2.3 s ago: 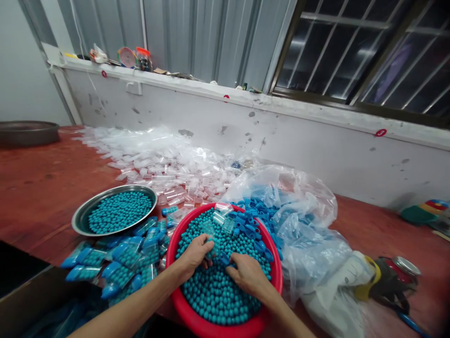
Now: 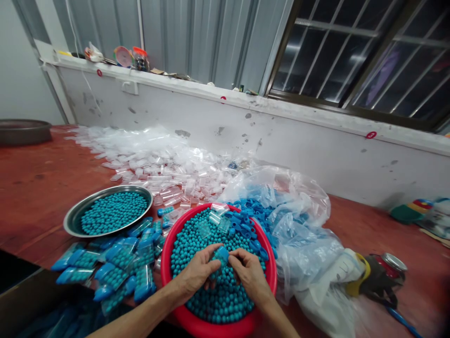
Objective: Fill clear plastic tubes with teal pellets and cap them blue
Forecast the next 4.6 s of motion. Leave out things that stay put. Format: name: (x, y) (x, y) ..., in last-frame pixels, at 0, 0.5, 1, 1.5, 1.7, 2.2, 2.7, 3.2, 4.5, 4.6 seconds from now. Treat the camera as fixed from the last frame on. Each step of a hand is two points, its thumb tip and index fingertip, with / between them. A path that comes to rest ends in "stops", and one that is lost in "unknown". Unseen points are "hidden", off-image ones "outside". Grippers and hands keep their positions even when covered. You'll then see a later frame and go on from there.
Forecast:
clear plastic tube: (217, 267) (215, 270) (220, 262) (215, 274) (213, 278) hidden hidden hidden hidden hidden
blue cap: (221, 254) (219, 255) (223, 251) (213, 255) (210, 257) hidden hidden hidden hidden hidden
clear plastic tube: (203, 228) (203, 228) (203, 228) (203, 228) (203, 228) (205, 231) (207, 233) hidden (217, 263) (217, 262)
left hand: (224, 260)/(223, 245) (222, 259)/(223, 251) (228, 263)/(226, 244) (225, 264)/(228, 259) (211, 261)/(217, 256) (194, 232)/(194, 228) (211, 233)/(209, 225) (233, 262)/(232, 259) (227, 254)/(225, 253) (226, 253)/(226, 250)
right hand: (228, 256)/(226, 263) (229, 266)/(221, 260) (223, 274)/(224, 241) (217, 282)/(218, 246) (210, 286)/(213, 245) (213, 233)/(211, 221) (227, 240)/(223, 229) (247, 263)/(247, 254) (230, 257)/(222, 245) (231, 255)/(224, 243)

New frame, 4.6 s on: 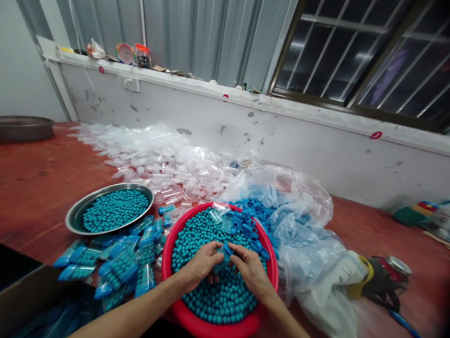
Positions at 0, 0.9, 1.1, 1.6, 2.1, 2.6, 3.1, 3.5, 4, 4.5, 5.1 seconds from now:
clear plastic tube: (219, 262) (222, 259) (224, 260) (226, 260) (222, 266) (163, 242) hidden hidden hidden hidden hidden
blue cap: (226, 249) (226, 251) (227, 254) (229, 251) (224, 250) (172, 233) hidden hidden hidden hidden hidden
clear plastic tube: (226, 224) (226, 224) (226, 224) (226, 224) (226, 224) (226, 224) (227, 220) (213, 247) (221, 263) (206, 255) (215, 260)
left hand: (228, 253)/(228, 250) (229, 254)/(225, 243) (231, 254)/(226, 247) (233, 257)/(231, 249) (230, 251)/(230, 249) (173, 234)/(176, 224) (234, 223)/(229, 217) (210, 250)/(213, 247) (234, 261)/(230, 257) (216, 250)/(212, 249) (221, 252)/(220, 251)
right hand: (232, 255)/(225, 243) (234, 257)/(224, 256) (234, 261)/(230, 272) (238, 247)/(236, 237) (213, 279)/(223, 241) (221, 273)/(222, 250) (245, 251)/(241, 243) (260, 248)/(256, 241) (242, 260)/(237, 255) (216, 237)/(219, 232) (237, 252)/(229, 240)

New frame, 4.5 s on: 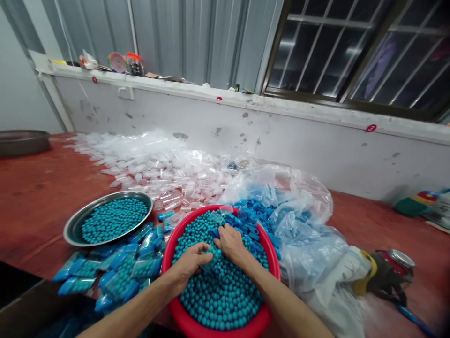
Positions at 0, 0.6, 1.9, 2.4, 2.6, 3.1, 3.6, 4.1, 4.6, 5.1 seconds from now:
clear plastic tube: (206, 260) (215, 265) (221, 269) (224, 276) (223, 268) (216, 266) (208, 263) (200, 261) hidden hidden
blue cap: hidden (230, 248) (225, 254) (226, 261) (224, 258) (219, 255) (213, 252) (206, 249) hidden hidden
left hand: (215, 254)/(212, 253) (221, 256)/(220, 255) (226, 259)/(225, 247) (227, 274)/(230, 256) (227, 272)/(228, 253) unknown
right hand: (216, 241)/(219, 235) (237, 255)/(229, 243) (232, 256)/(223, 257) (234, 269)/(228, 267) unknown

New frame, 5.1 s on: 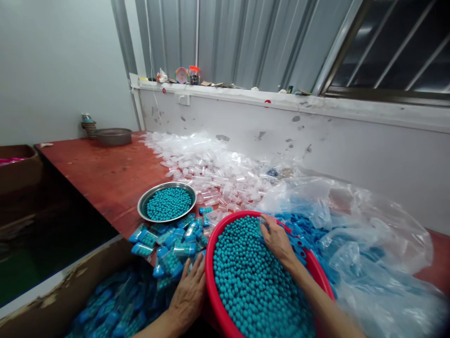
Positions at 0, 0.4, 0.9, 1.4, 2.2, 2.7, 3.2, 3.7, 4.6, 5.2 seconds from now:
clear plastic tube: hidden (269, 257) (255, 270) (261, 274) (253, 262) (258, 267) (255, 272) (258, 277) (259, 279) hidden
blue cap: hidden hidden hidden hidden (269, 241) (264, 256) (262, 262) (265, 269) (256, 259) hidden
left hand: (199, 278)/(213, 263) (194, 248)/(199, 238) (254, 273)/(259, 274) (268, 277)/(265, 273) (261, 254)/(256, 257) (267, 263)/(266, 261) (262, 264)/(262, 256) (264, 274)/(267, 268) (262, 265)/(269, 261) (170, 214)/(164, 200)
right hand: (263, 224)/(259, 216) (273, 252)/(272, 241) (263, 277)/(257, 267) (277, 285)/(268, 271) (278, 251)/(267, 244) (273, 259)/(263, 251) (272, 271)/(262, 275) (274, 273)/(272, 246) (249, 291)/(258, 250) (255, 285)/(252, 263)

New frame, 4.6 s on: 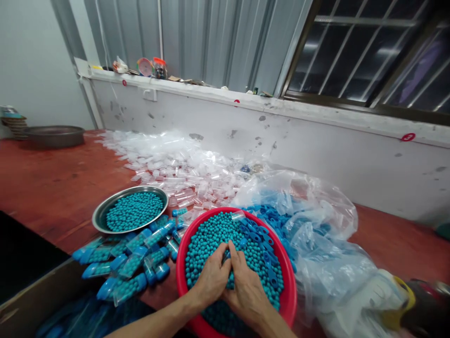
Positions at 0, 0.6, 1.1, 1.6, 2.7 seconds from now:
pile of filled blue-capped tubes: (130, 259) (132, 257) (142, 253) (140, 254) (118, 245)
left hand: (232, 258)/(238, 253) (135, 222)/(127, 208) (132, 231)/(137, 226) (112, 221)/(118, 214) (135, 272)/(146, 258)
right hand: (221, 285)/(229, 244) (228, 279)/(226, 258) (229, 283)/(226, 266) (228, 283)/(225, 267) (231, 286)/(228, 270)

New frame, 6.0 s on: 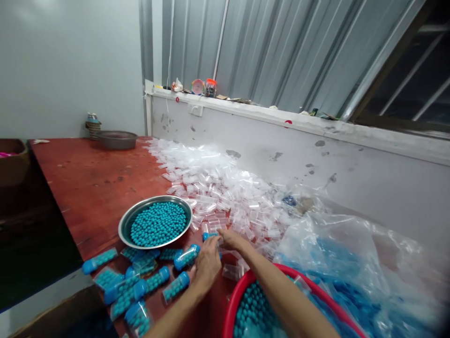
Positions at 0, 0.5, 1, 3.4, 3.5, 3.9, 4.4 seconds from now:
pile of filled blue-capped tubes: (141, 279) (145, 281) (132, 302) (162, 281) stops
bunch of empty clear tubes: hidden (277, 335) (277, 335) outside outside outside outside
left hand: (215, 249)/(222, 238) (217, 262)/(219, 242) outside/(177, 311) outside outside outside outside
right hand: (216, 240)/(215, 234) (234, 245)/(229, 241) (262, 276)/(253, 264) unknown

